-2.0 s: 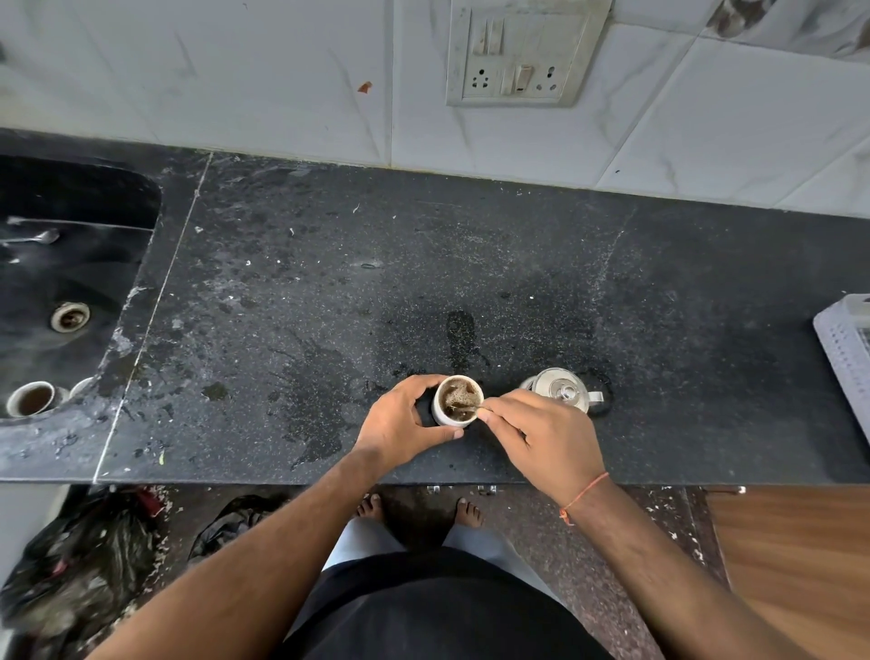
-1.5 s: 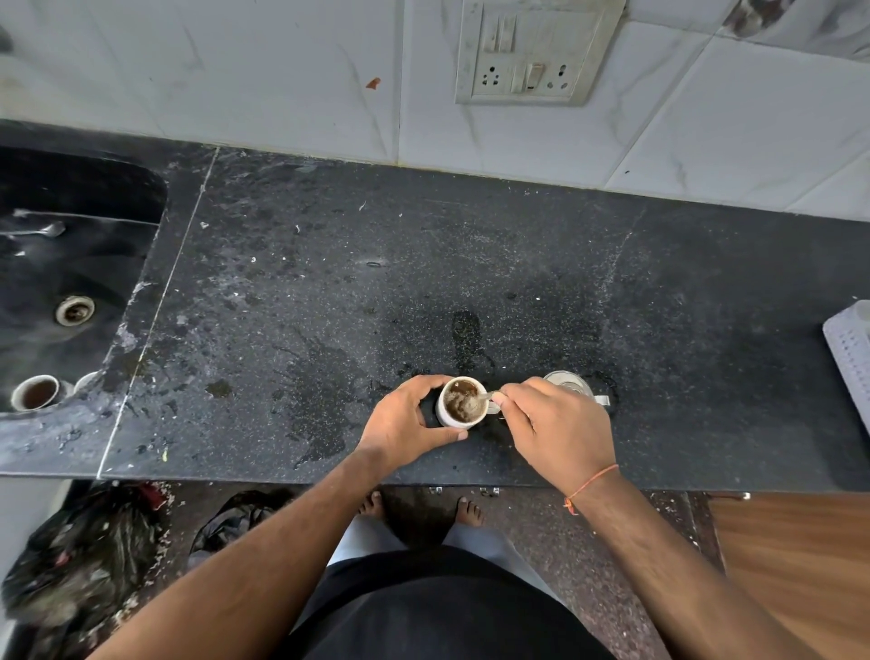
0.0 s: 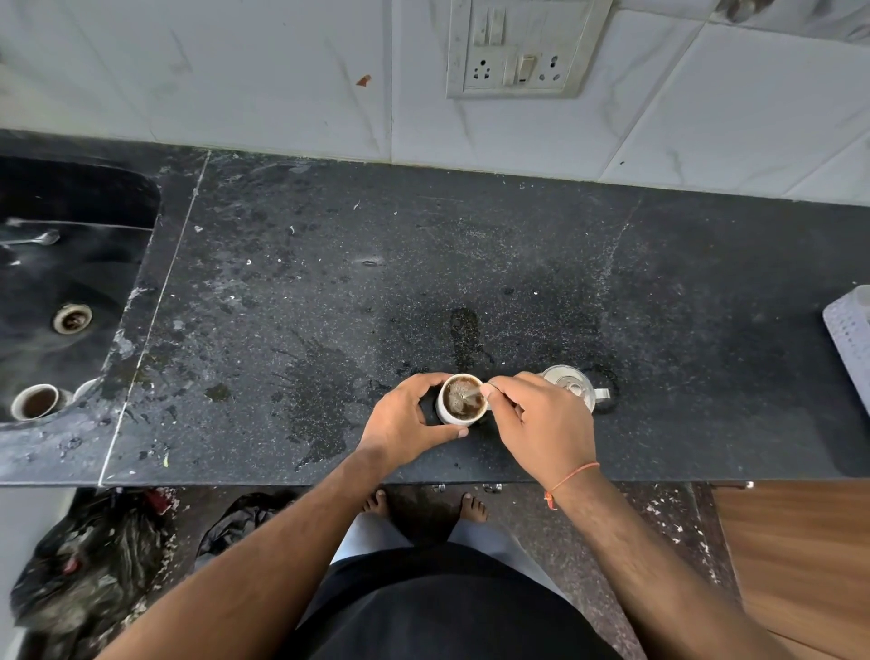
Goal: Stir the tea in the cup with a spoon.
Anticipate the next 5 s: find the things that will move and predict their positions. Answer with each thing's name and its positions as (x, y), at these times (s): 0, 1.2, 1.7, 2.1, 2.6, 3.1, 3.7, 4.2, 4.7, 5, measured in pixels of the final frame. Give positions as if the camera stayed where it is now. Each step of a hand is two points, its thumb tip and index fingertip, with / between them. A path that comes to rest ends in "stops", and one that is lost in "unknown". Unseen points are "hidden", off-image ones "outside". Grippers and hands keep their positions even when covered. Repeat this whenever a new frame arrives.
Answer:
steel spoon: (480, 393) (481, 392) (481, 394) (484, 397) (484, 398) (495, 401) (497, 409) (511, 401) (523, 385) (526, 377)
right hand: (493, 383)/(493, 393) (495, 383)/(493, 392) (493, 382)/(490, 389) (498, 387)/(495, 397) (502, 390)/(497, 397) (514, 398)/(514, 414) (538, 413)/(528, 422) (557, 405)/(544, 417) (577, 394)/(561, 409) (572, 396)/(561, 392)

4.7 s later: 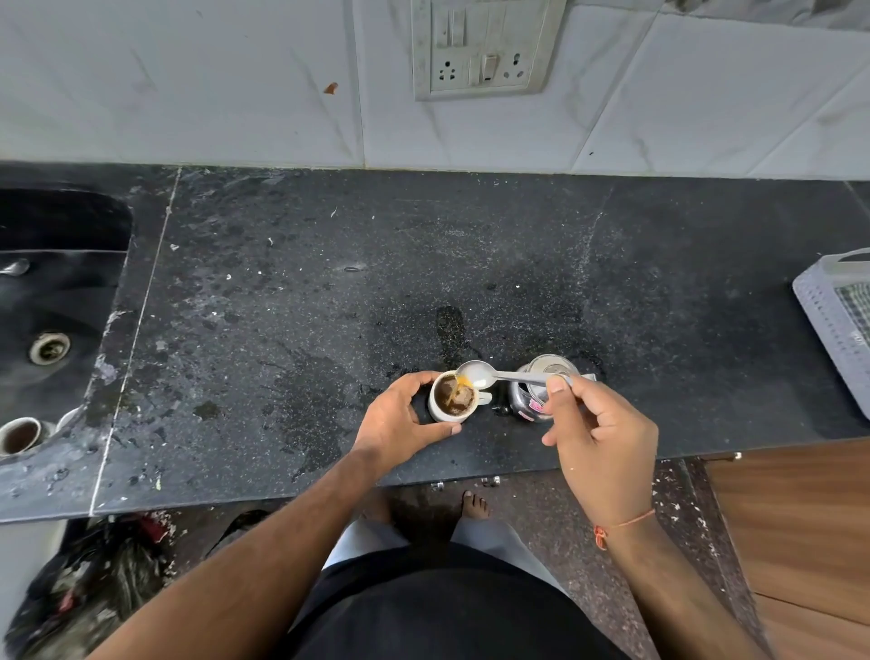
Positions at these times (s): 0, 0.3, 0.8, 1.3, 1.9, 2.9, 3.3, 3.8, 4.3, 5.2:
steel spoon: (511, 376) (513, 368) (467, 401) (471, 394) (473, 393) (479, 392) (488, 399) (490, 403) (508, 386) (499, 388)
right hand: (564, 380)/(549, 396) (558, 382)/(548, 379) (483, 400)/(481, 403) (492, 387)/(495, 398) (492, 382)/(492, 393) (500, 385)/(503, 397) (522, 392)/(510, 400) (531, 405)/(521, 417) (563, 388)/(547, 405) (543, 400)/(534, 392)

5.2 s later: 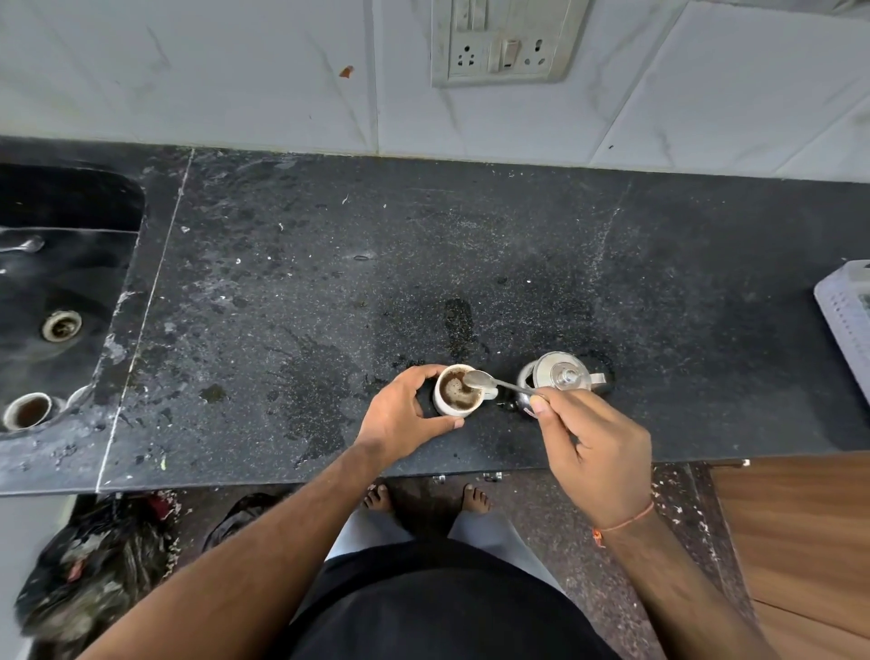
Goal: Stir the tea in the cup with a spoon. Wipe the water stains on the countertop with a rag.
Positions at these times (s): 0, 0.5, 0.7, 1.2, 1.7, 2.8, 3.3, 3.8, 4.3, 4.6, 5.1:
steel spoon: (506, 385) (503, 392) (514, 391) (508, 390) (502, 390) (490, 385) (419, 392) (377, 402) (364, 402) stops
left hand: (467, 425)/(456, 373) (466, 425)/(454, 373) (465, 425)/(455, 373) (467, 426)/(458, 374) (464, 427)/(456, 374) (452, 418)/(439, 398) (416, 400)/(423, 400) (372, 405)/(375, 407) (354, 413)/(359, 415) stops
right hand: (550, 398)/(541, 390) (553, 407)/(545, 398) (562, 406)/(554, 396) (555, 408)/(546, 398) (549, 406)/(541, 400) (537, 408)/(524, 411) (446, 425)/(439, 430) (383, 449)/(370, 463) (366, 449)/(355, 465) (358, 451)/(353, 472) (370, 444)/(369, 462)

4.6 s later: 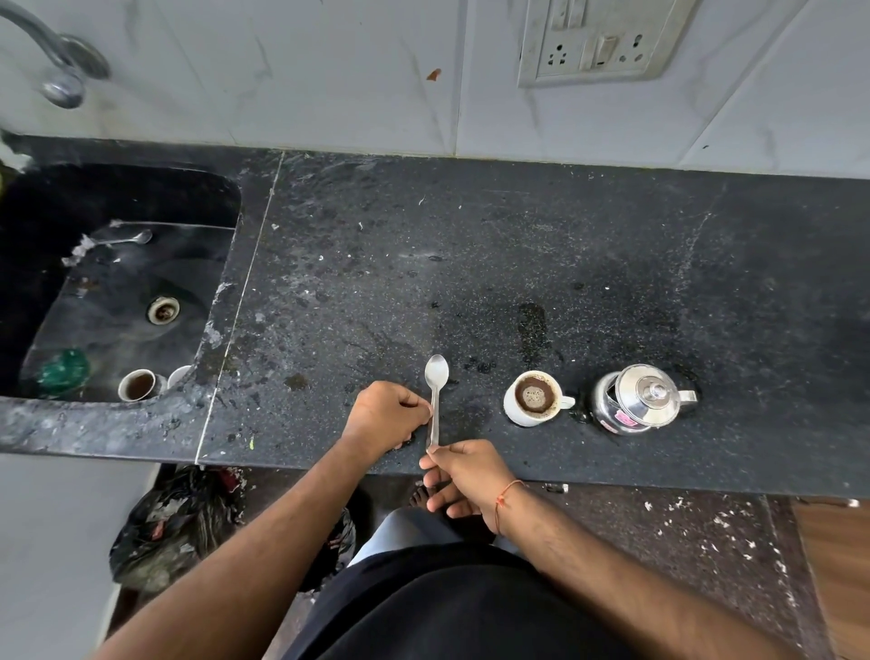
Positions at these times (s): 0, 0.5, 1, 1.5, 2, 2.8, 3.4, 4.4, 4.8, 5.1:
white tea cup: (533, 399) (533, 399) (533, 399) (533, 399) (533, 399) (533, 399) (536, 399) (537, 379) (519, 346) (507, 323)
small steel teapot: (638, 400) (638, 400) (638, 400) (638, 400) (638, 400) (638, 400) (638, 399) (641, 387) (645, 352) (646, 327)
left hand: (423, 411)/(429, 419) (426, 409)/(429, 417) (491, 369)/(490, 344) (596, 390)/(597, 326) (730, 443)/(737, 375) (588, 431)/(559, 347) (557, 422)/(537, 372) (551, 397)/(532, 353) (525, 367)/(509, 323) (509, 345)/(502, 310)
right hand: (430, 448)/(423, 469) (443, 442)/(440, 461) (518, 395)/(513, 395) (616, 409)/(621, 368) (761, 458)/(763, 407) (666, 443)/(674, 370) (634, 428)/(647, 357) (644, 413)/(659, 349) (649, 375)/(668, 312) (646, 348)/(667, 288)

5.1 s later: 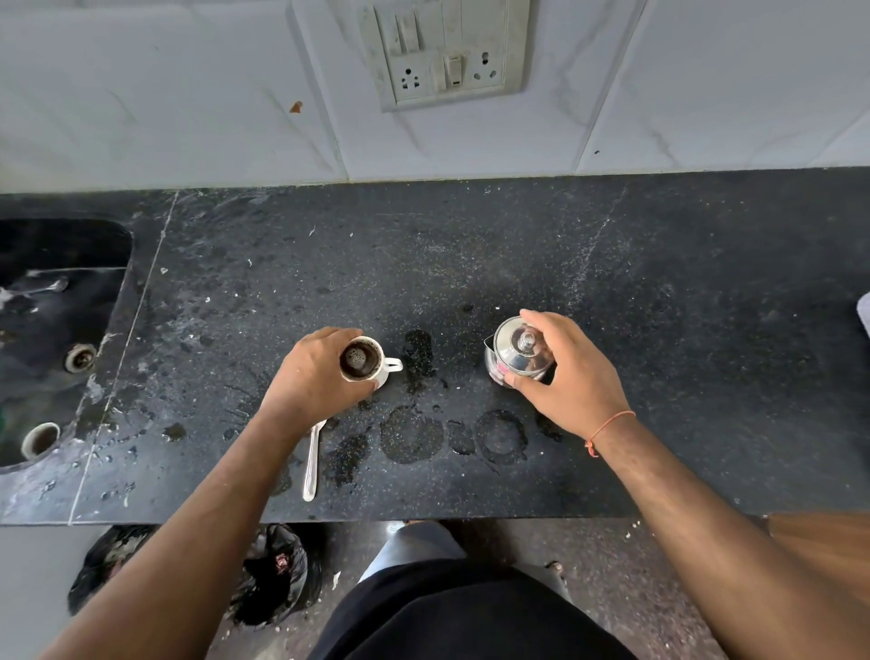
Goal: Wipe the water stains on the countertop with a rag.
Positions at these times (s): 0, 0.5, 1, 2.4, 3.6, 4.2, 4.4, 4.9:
green checked rag: outside outside outside outside outside outside (836, 395) (677, 437)
left hand: (375, 383)/(368, 346) (371, 366)/(359, 331) (378, 376)/(354, 315) outside outside outside (780, 367)/(787, 350) (640, 450)/(606, 413)
right hand: (508, 377)/(525, 314) (503, 369)/(518, 311) (500, 366)/(529, 301) outside outside outside outside (746, 432)/(731, 393)

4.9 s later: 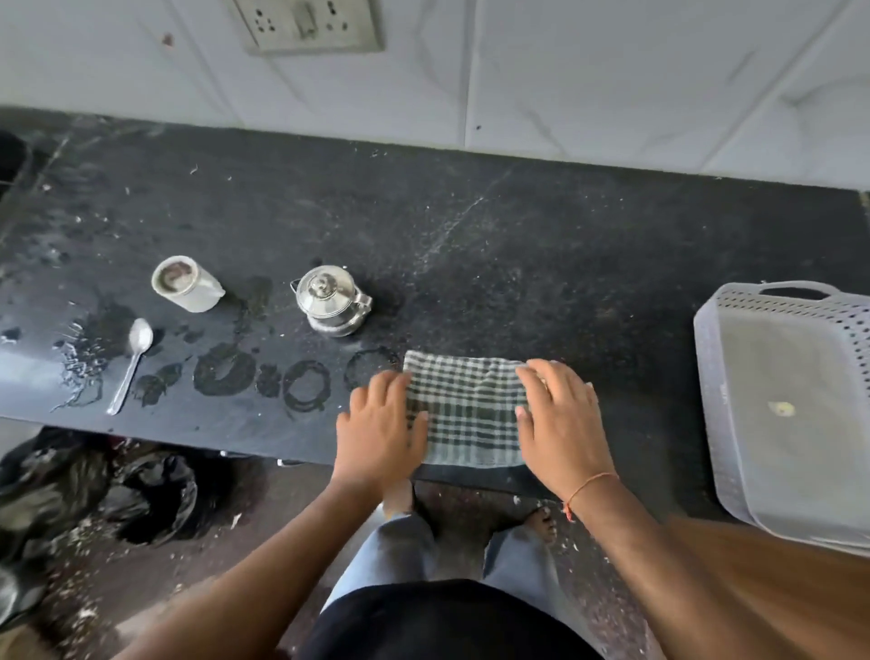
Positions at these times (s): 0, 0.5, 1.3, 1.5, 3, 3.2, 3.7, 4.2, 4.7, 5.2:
green checked rag: (466, 410) (474, 398) (415, 407) (388, 400) (196, 378) (198, 360) (196, 373) (202, 354) (202, 340) (219, 398)
left hand: (423, 415)/(405, 377) (457, 413)/(456, 370) (408, 439)/(391, 389) (384, 412)/(371, 364) (206, 423)/(208, 370) (211, 387)/(214, 342) (222, 438)/(216, 381) (233, 378)/(234, 336) (239, 357)/(228, 318) (238, 469)/(245, 411)
right hand: (524, 413)/(524, 376) (473, 418)/(483, 374) (425, 441)/(425, 390) (402, 415)/(408, 369) (229, 412)/(241, 366) (224, 381)/(238, 337) (239, 405)/(273, 363) (241, 346)/(257, 305) (237, 317)/(246, 282) (257, 431)/(265, 379)

